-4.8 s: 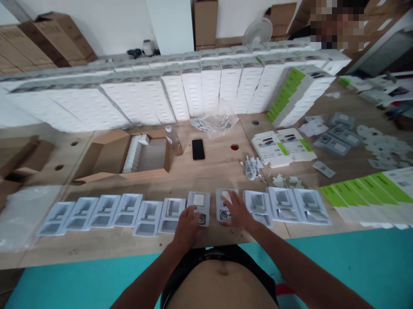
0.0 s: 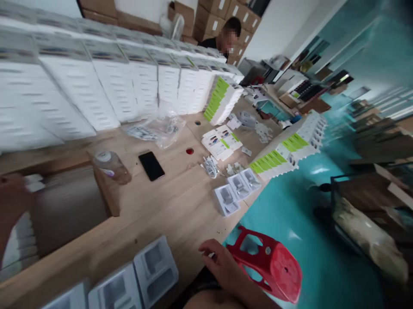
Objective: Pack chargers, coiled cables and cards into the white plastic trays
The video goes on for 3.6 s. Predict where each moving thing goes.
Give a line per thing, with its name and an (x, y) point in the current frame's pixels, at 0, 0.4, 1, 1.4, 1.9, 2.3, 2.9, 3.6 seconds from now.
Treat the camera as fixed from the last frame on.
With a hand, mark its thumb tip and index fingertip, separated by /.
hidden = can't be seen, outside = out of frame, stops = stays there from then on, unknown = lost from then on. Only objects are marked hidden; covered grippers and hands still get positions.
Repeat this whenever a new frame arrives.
white charger: hidden hidden (229, 195) (221, 194) stops
white charger: hidden hidden (213, 219) (229, 219) (228, 199) (241, 180) (233, 185) (236, 188)
right hand: (207, 258)/(200, 252) (195, 249)/(197, 230) (240, 201)/(236, 191) (238, 197)/(232, 193) (244, 195)/(242, 193) (254, 182)/(250, 178) (240, 179)/(236, 178) (222, 166)/(222, 169)

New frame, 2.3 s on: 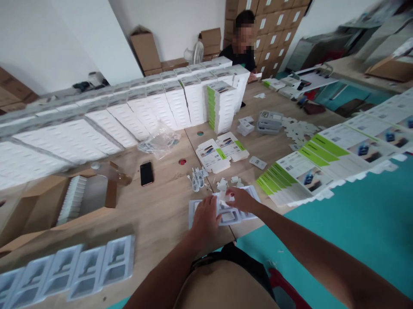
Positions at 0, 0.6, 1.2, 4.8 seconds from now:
white charger: (228, 197) (221, 203) (222, 206) (222, 206)
left hand: (219, 216)/(219, 201) (223, 244)/(224, 231) (160, 235)/(160, 223) unknown
right hand: (228, 204)/(225, 197) (216, 197)/(214, 194) (198, 179)/(200, 182) unknown

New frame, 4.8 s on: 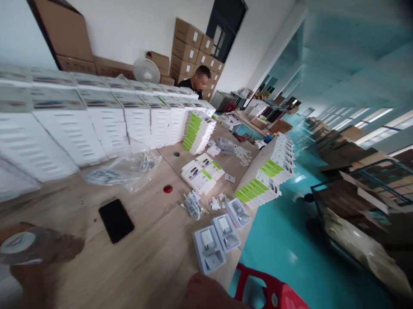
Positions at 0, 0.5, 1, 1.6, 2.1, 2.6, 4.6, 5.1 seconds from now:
white charger: hidden hidden (200, 295) (233, 305) (247, 296) outside (155, 302) (155, 302)
small white printed cards: hidden hidden hidden hidden hidden hidden (232, 176) (218, 187)

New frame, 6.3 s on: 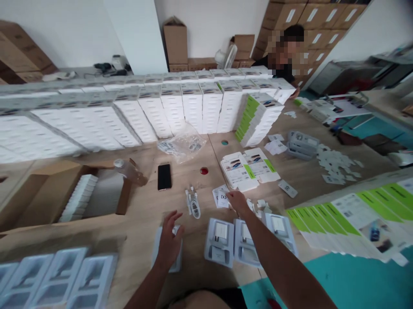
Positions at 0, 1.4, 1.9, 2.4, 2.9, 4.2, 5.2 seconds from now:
white plastic tray: (168, 249) (168, 249) (166, 252) (162, 263) stops
coiled white cable: (196, 206) (196, 206) (196, 206) (196, 207) (196, 224) (173, 279) (177, 286)
left hand: (182, 224)/(182, 215) (177, 282)/(175, 286) (165, 295)/(172, 275) (168, 287)/(172, 271) (166, 293)/(172, 274) (167, 269)/(176, 285) (173, 293)/(178, 291)
right hand: (227, 193)/(228, 200) (181, 282)/(182, 277) (170, 267)/(170, 267) (199, 211)/(201, 205) (197, 228)/(197, 226) (175, 269)/(175, 275) (188, 273)/(191, 272)

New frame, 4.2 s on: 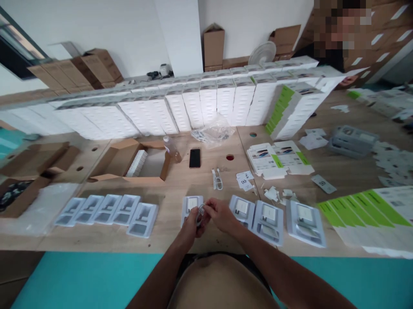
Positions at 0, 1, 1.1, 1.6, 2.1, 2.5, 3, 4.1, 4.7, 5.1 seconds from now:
coiled white cable: (201, 215) (203, 223) (200, 220) (197, 218) (193, 222) (192, 223) (192, 222) hidden hidden hidden
coiled white cable: (219, 180) (219, 180) (219, 180) (219, 180) (219, 180) (219, 180) (219, 180) (219, 180) (214, 193) (208, 197)
coiled white cable: (214, 179) (214, 179) (214, 179) (214, 179) (214, 179) (214, 179) (214, 179) (214, 179) (205, 188) (199, 186)
left hand: (197, 206)/(202, 220) (200, 224)/(203, 226) (197, 220)/(203, 221) (197, 216)/(203, 210) (188, 224)/(194, 219) (186, 235)/(192, 224) (181, 232)/(193, 225) (205, 209)/(205, 208) (211, 193)/(212, 195) (202, 185)/(208, 193)
right hand: (203, 207)/(203, 211) (212, 216)/(214, 217) (207, 214)/(208, 215) (201, 217)/(203, 219) (199, 220)/(199, 223) (198, 230)/(198, 228) (200, 218)/(200, 218) (230, 177)/(232, 177) (214, 189)/(215, 192) (208, 195)/(208, 197)

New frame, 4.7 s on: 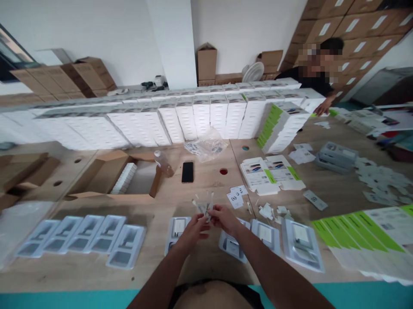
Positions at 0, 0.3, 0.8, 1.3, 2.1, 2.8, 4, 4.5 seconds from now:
coiled white cable: (208, 213) (201, 217) (204, 221) (199, 226) (200, 228) (201, 229) (233, 238) (231, 254)
left hand: (205, 216)/(207, 216) (196, 206)/(202, 215) (203, 225)/(203, 230) (197, 224)/(197, 235) unknown
right hand: (208, 210)/(209, 213) (202, 219)/(202, 220) (213, 217)/(211, 214) (205, 223)/(206, 224) (213, 220)/(210, 214) (210, 226)/(210, 231) (242, 243)/(239, 240) (240, 265)/(239, 263)

